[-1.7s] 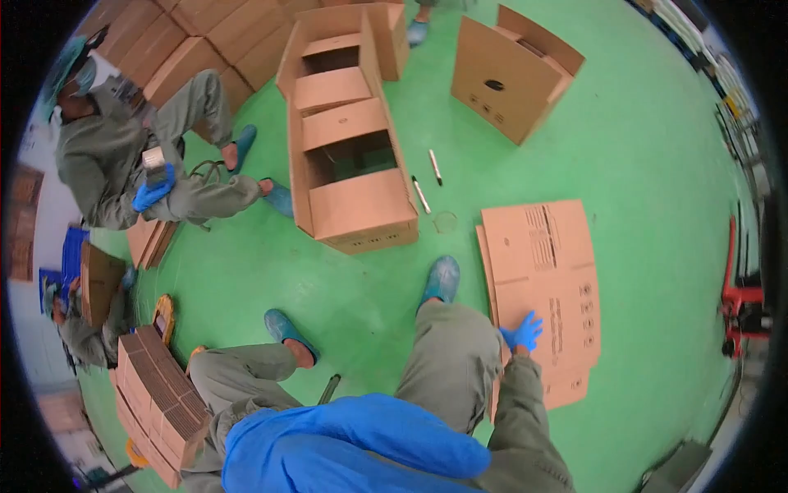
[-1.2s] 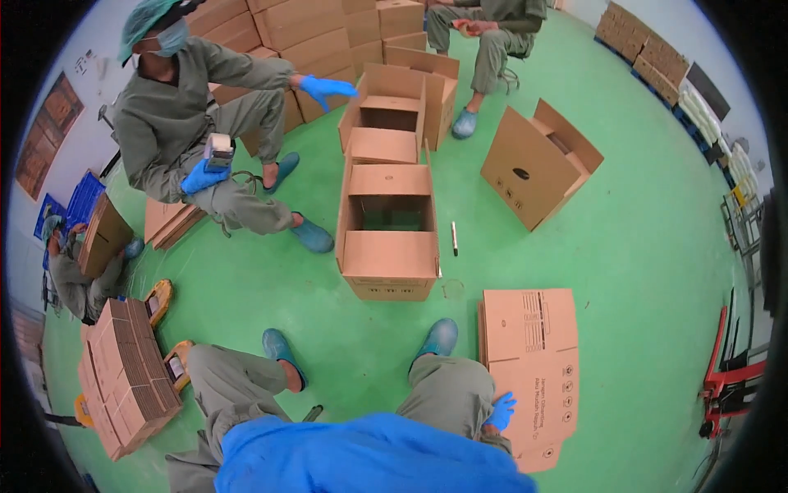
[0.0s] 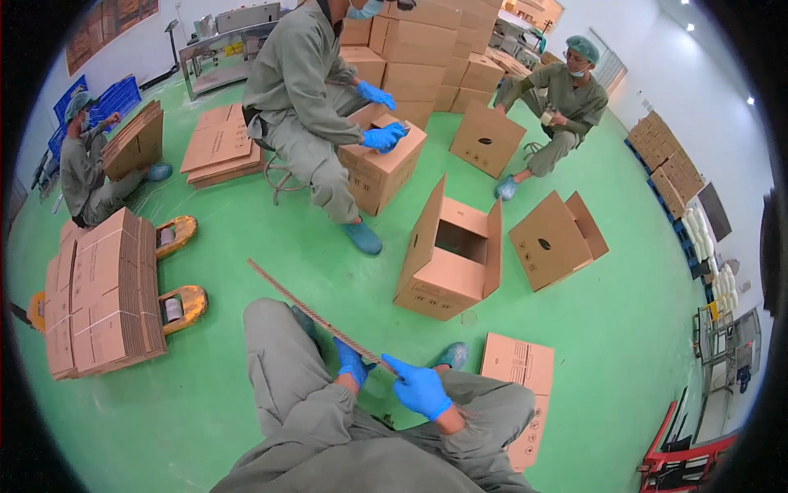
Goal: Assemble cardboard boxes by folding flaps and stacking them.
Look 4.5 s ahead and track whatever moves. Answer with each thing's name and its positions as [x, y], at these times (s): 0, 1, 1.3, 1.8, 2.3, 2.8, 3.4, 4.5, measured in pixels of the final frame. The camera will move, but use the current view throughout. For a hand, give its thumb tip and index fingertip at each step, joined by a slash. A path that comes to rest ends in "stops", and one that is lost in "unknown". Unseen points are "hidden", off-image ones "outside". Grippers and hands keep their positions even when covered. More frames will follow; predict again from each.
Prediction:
brown cardboard box: [330, 328] [367, 325] [419, 329] [394, 315] [384, 328] [375, 339] [399, 344] [458, 180]
brown cardboard box: [517, 382] [517, 382] [517, 382] [517, 382] [517, 382] [517, 382] [517, 382] [538, 391]
left hand: [344, 329]/[363, 329] [346, 306]/[333, 276] [377, 357]/[388, 332] [418, 389]/[404, 383] [416, 337]/[418, 297] [395, 373]/[393, 323] [422, 317]/[417, 289] [261, 265]/[253, 246]
right hand: [402, 379]/[389, 356] [405, 352]/[407, 338] [484, 312]/[488, 303] [447, 308]/[453, 293] [438, 327]/[445, 308] [424, 329]/[429, 311] [417, 342]/[420, 329] [518, 340]/[524, 335]

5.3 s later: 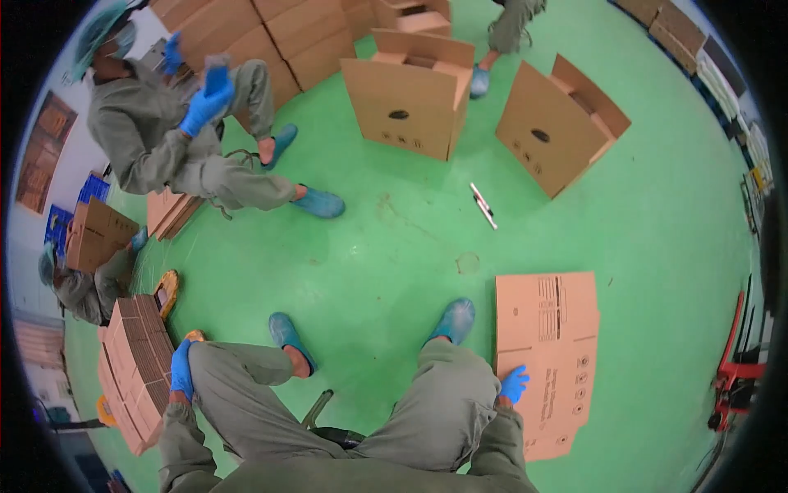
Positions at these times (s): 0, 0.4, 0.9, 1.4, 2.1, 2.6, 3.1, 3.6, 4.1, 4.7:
brown cardboard box: [548, 357] [554, 336] [469, 222] [344, 294] [355, 307] [342, 306] [338, 315] [341, 327] [351, 328] [413, 182]
left hand: [188, 339]/[199, 341] [198, 348]/[201, 344] [326, 345]/[329, 304] [354, 272]/[348, 261] [295, 365]/[280, 328] [359, 367]/[350, 363] [322, 272]/[283, 222] [366, 356]/[344, 306] [328, 310]/[297, 281] [341, 289]/[311, 238]
right hand: [497, 383]/[528, 367] [543, 380]/[554, 366] [597, 353]/[600, 316] [349, 311]/[359, 288] [417, 294]/[423, 274] [383, 301]/[398, 285] [375, 312]/[388, 308] [357, 327]/[365, 305] [336, 350]/[350, 321] [374, 302]/[380, 278]

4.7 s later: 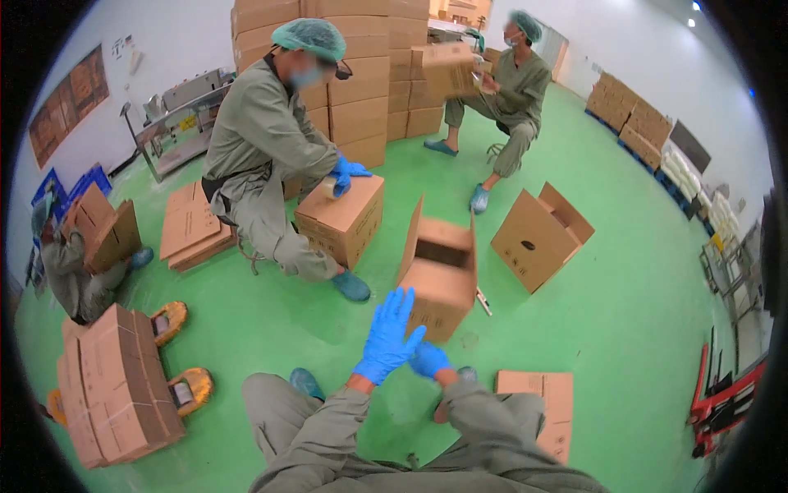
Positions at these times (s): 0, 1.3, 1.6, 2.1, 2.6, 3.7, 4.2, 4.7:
brown cardboard box: [437, 274] [348, 210] stops
brown cardboard box: [544, 413] [539, 422] [563, 397] [516, 231] [381, 361] [407, 357] [390, 374] [384, 385]
left hand: [425, 330]/[411, 291] [241, 367]/[238, 369] [253, 364]/[248, 358] [446, 336]/[442, 307] [417, 326]/[404, 325] [352, 398]/[343, 374] [400, 419]/[385, 414] [397, 355]/[379, 304]
right hand: [409, 360]/[412, 344] [495, 439]/[523, 427] [560, 422]/[568, 412] [529, 320]/[535, 304] [398, 384]/[416, 360] [460, 338]/[462, 320] [436, 362]/[437, 347] [432, 363]/[434, 354]

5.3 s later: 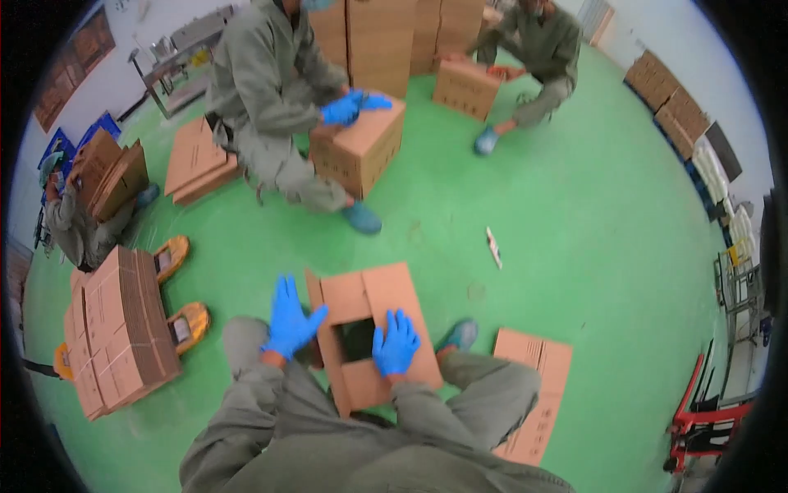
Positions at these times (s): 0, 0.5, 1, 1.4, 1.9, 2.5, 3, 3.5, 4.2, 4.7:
brown cardboard box: [373, 336] [394, 311] [500, 106] stops
brown cardboard box: [538, 392] [538, 392] [538, 392] [525, 393] [522, 389] [595, 282] [435, 269] [406, 296] [389, 305] [376, 320]
left hand: [334, 310]/[311, 279] [418, 286]/[417, 259] [357, 295]/[349, 264] [317, 315]/[310, 294] [310, 335]/[303, 317] [437, 333]/[442, 311] [439, 298]/[439, 278] [416, 269]/[406, 264] [407, 377]/[394, 368] [396, 295]/[378, 256]
right hand: [382, 330]/[396, 313] [374, 401]/[374, 393] [489, 295]/[492, 280] [495, 397]/[509, 395] [478, 406]/[504, 397] [607, 360]/[625, 339] [451, 280]/[466, 263] [388, 340]/[404, 321] [438, 291]/[440, 274] [420, 307]/[423, 298]

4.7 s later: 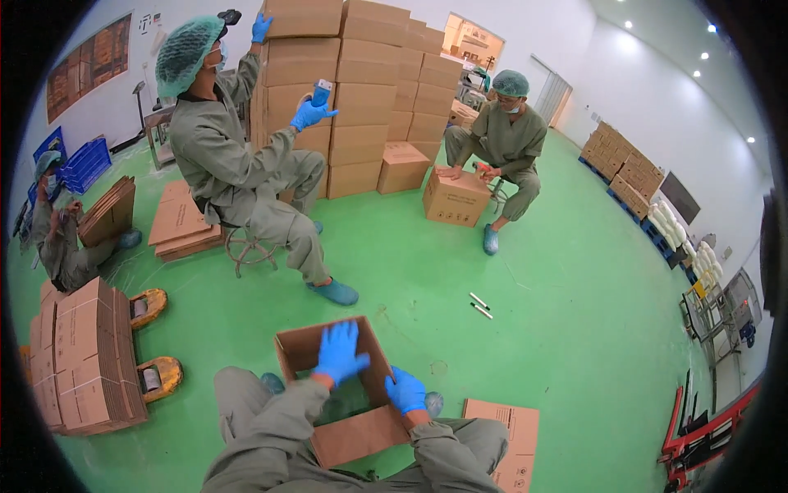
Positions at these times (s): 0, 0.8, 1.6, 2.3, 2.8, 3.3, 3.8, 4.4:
brown cardboard box: [345, 392] [341, 402] [336, 227] stops
brown cardboard box: [511, 441] [511, 441] [511, 441] [497, 445] [505, 453] [529, 391] [426, 300] [355, 383]
left hand: [368, 365]/[353, 330] [308, 382]/[283, 346] [392, 360]/[385, 325] [303, 413]/[295, 401] [313, 427]/[302, 418] [378, 390]/[376, 378] [450, 349]/[428, 307] [362, 361]/[353, 344]
right hand: [390, 377]/[392, 370] [351, 400]/[358, 383] [371, 395]/[372, 383] [448, 469]/[475, 467] [458, 475]/[485, 469] [558, 421]/[561, 402] [451, 353]/[459, 331] [384, 407]/[390, 398]

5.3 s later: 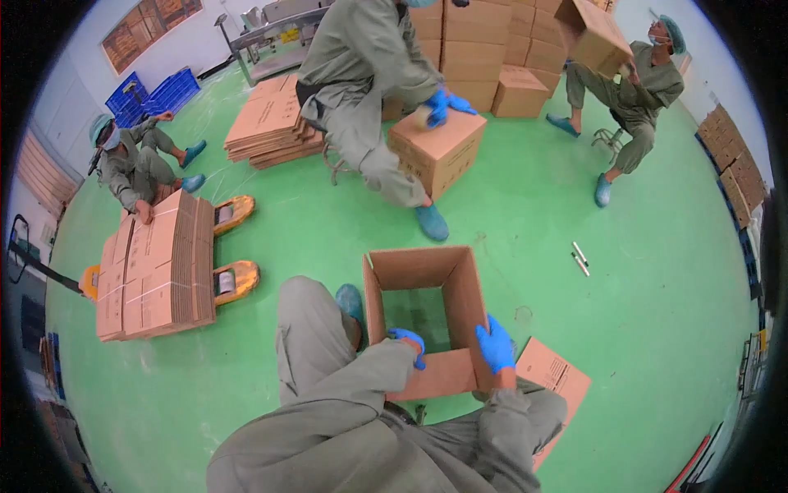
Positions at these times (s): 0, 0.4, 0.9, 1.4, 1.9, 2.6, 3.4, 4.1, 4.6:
brown cardboard box: [425, 320] [434, 330] [436, 334] [438, 328] [488, 262] [600, 205] stops
brown cardboard box: [554, 385] [554, 385] [554, 385] [554, 385] [554, 385] [540, 406] [529, 409] [535, 414] [548, 412]
left hand: [424, 370]/[411, 353] [454, 333]/[456, 271] [431, 343]/[433, 320] [460, 311]/[458, 282] [498, 319]/[504, 287] [296, 257]/[296, 247] [275, 255]/[279, 263] [285, 261]/[291, 270] [294, 268]/[297, 268]
right hand: [479, 329]/[485, 314] [486, 331]/[495, 319] [447, 339]/[464, 324] [450, 347]/[445, 348] [441, 325]/[448, 315] [530, 427]/[530, 430] [483, 422]/[506, 416] [482, 413]/[516, 413] [510, 422]/[533, 417]

